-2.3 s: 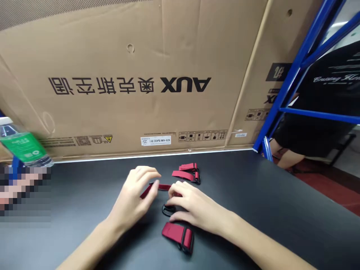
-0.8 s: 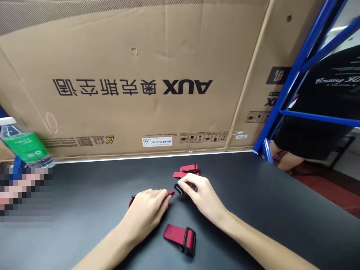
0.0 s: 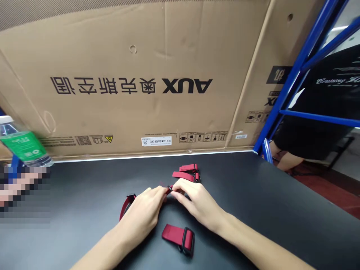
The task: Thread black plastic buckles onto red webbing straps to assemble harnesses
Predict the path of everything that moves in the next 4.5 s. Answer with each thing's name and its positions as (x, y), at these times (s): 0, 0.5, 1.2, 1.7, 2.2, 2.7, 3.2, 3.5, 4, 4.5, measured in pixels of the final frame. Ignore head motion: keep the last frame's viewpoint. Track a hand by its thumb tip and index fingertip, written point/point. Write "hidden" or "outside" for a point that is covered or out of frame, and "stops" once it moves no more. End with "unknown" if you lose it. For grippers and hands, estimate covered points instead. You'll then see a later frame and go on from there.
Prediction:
red webbing strap: (141, 198) (137, 205) (166, 191) (171, 184) (169, 191) (172, 191) (167, 191) (167, 190) (168, 191) (168, 196)
black plastic loop buckle: (170, 189) (171, 192) (170, 189) (179, 183) hidden hidden hidden (168, 190) hidden hidden
black plastic slider buckle: (131, 197) (130, 202) (149, 192) (162, 185) (170, 189) (175, 192) (166, 191) (161, 190) (169, 190) (172, 196)
left hand: (160, 197)/(165, 206) (167, 197)/(171, 194) (168, 194)/(169, 183) (166, 189)/(167, 178) (171, 198)/(169, 183) (165, 194)/(170, 189) (169, 198)/(171, 188) (163, 195)/(164, 188) (168, 195)/(172, 187) (173, 202)/(176, 193)
right hand: (172, 192)/(171, 199) (174, 188)/(173, 193) (188, 166)/(186, 175) (183, 172)/(179, 172) (169, 201)/(167, 184) (171, 200)/(174, 189) (176, 201)/(173, 177) (179, 179)/(179, 180) (174, 188)/(177, 188) (172, 195)/(181, 196)

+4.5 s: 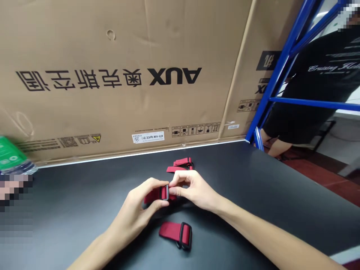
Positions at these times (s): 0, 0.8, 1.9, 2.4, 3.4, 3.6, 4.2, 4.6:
left hand: (166, 199)/(169, 190) (164, 198)/(168, 191) (161, 194)/(164, 187) (167, 200)/(172, 188) (160, 196)/(164, 187) stops
right hand: (164, 193)/(173, 192) (166, 191)/(170, 197) (162, 190)/(171, 190) (167, 193)/(172, 192) (162, 196)/(159, 189) stops

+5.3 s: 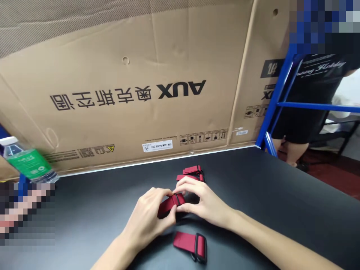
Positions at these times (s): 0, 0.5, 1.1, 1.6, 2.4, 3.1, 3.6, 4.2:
red webbing strap: (171, 202) (172, 203) (174, 205) (173, 202) (173, 196) (174, 201) (179, 203) (173, 204)
black plastic loop buckle: hidden hidden hidden hidden hidden (187, 196) (184, 205) (181, 206)
left hand: (169, 205)/(173, 200) (172, 205)/(176, 198) (172, 207)/(176, 204) (161, 206)/(165, 208) (168, 198)/(167, 195) (167, 199)/(162, 212) (180, 211)/(181, 197) (174, 203)/(174, 198)
right hand: (174, 209)/(172, 200) (176, 212)/(173, 201) (175, 212)/(170, 201) (179, 209)/(174, 200) (179, 205)/(177, 194) (179, 202)/(174, 193) (178, 196)/(178, 200) (176, 197)/(180, 197)

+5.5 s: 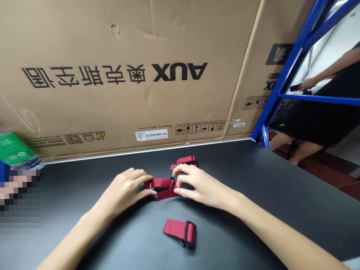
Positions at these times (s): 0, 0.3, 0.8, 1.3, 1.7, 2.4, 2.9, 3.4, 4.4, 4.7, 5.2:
red webbing strap: (162, 184) (167, 187) (173, 188) (174, 190) (173, 184) (155, 169) stops
red webbing strap: (179, 230) (179, 230) (179, 230) (179, 230) (179, 230) (179, 230) (176, 197) (165, 188) (172, 190) (171, 183) (181, 200)
black plastic loop buckle: (173, 183) hidden hidden hidden hidden hidden hidden hidden hidden (203, 188) (203, 188)
black plastic slider buckle: (151, 184) (157, 185) (168, 187) (167, 189) (174, 183) hidden hidden hidden hidden hidden hidden
black plastic slider buckle: (190, 232) (190, 232) (190, 232) (190, 232) (190, 232) (190, 232) hidden hidden hidden hidden (156, 192)
left hand: (156, 189)/(152, 181) (156, 185)/(163, 182) (161, 184)/(166, 181) (164, 186)/(161, 198) (155, 176)/(154, 186) (128, 166)/(125, 169) (172, 199)/(176, 186) (168, 192)/(167, 185) (170, 191)/(169, 190) (162, 190)/(159, 187) (154, 184)/(156, 190)
right hand: (174, 192)/(179, 194) (171, 189)/(181, 194) (164, 195)/(161, 181) (163, 198)/(161, 186) (169, 187)/(167, 185) (181, 189)/(181, 183) (172, 193)/(171, 204) (164, 179)/(166, 182) (168, 190)/(177, 198) (175, 179)/(189, 190) (167, 179)/(180, 196)

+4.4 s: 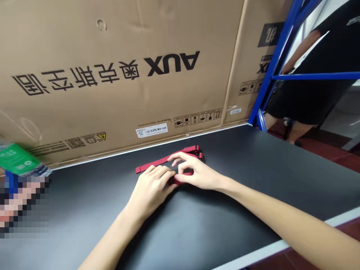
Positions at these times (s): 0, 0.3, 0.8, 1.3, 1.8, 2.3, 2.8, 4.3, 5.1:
red webbing strap: (178, 178) (177, 172) (189, 186) (181, 181) (167, 170) (162, 178) (163, 179) (158, 178) (158, 178)
red webbing strap: (191, 156) (191, 156) (191, 156) (191, 156) (191, 156) (190, 156) (188, 155) (170, 173) (171, 182)
black plastic slider buckle: hidden hidden (163, 183) (172, 178) (182, 172) (186, 177) (186, 177) hidden hidden
black plastic loop buckle: hidden hidden (178, 184) (186, 183) (195, 182) (203, 180) (203, 180) hidden hidden
black plastic slider buckle: hidden hidden hidden hidden hidden hidden hidden (172, 173) (172, 182)
left hand: (177, 180)/(175, 179) (169, 180)/(165, 178) (160, 176)/(163, 181) (172, 176)/(173, 175) (144, 160)/(149, 162) (132, 160)/(132, 163) (146, 163)/(148, 168) (173, 179)/(173, 170) (172, 184)/(170, 184)
right hand: (174, 179)/(184, 184) (180, 167)/(194, 176) (173, 168)/(186, 183) (168, 189)/(168, 181) (174, 180)/(175, 180) (180, 171)/(183, 167) (190, 157)/(189, 161) (176, 180)/(173, 162) (184, 184)/(178, 181)

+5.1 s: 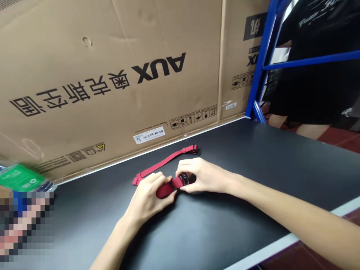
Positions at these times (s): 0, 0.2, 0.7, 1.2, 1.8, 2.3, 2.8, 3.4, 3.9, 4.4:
red webbing strap: (170, 186) (170, 184) (174, 187) (177, 186) (179, 179) (184, 192) (189, 197) (170, 170) (154, 166) (166, 170)
black plastic loop buckle: (185, 178) (188, 175) hidden hidden hidden hidden hidden hidden (224, 189) (224, 189)
black plastic slider buckle: (172, 185) (169, 184) hidden hidden (168, 179) hidden hidden hidden (189, 169) (195, 171)
left hand: (173, 188)/(170, 188) (169, 188)/(167, 187) (171, 186)/(175, 184) (170, 184)/(174, 183) (170, 178)/(172, 169) (171, 181)/(176, 184) (170, 179)/(172, 187) (157, 172)/(155, 178) (127, 166)/(128, 171) (139, 168)/(135, 177)
right hand: (184, 187)/(179, 184) (187, 183)/(183, 181) (175, 187)/(180, 185) (178, 181)/(186, 184) (176, 187)/(183, 184) (175, 179)/(168, 169) (175, 179)/(174, 181) (182, 180)/(187, 176) (191, 173)/(194, 174) (195, 154)/(195, 147)

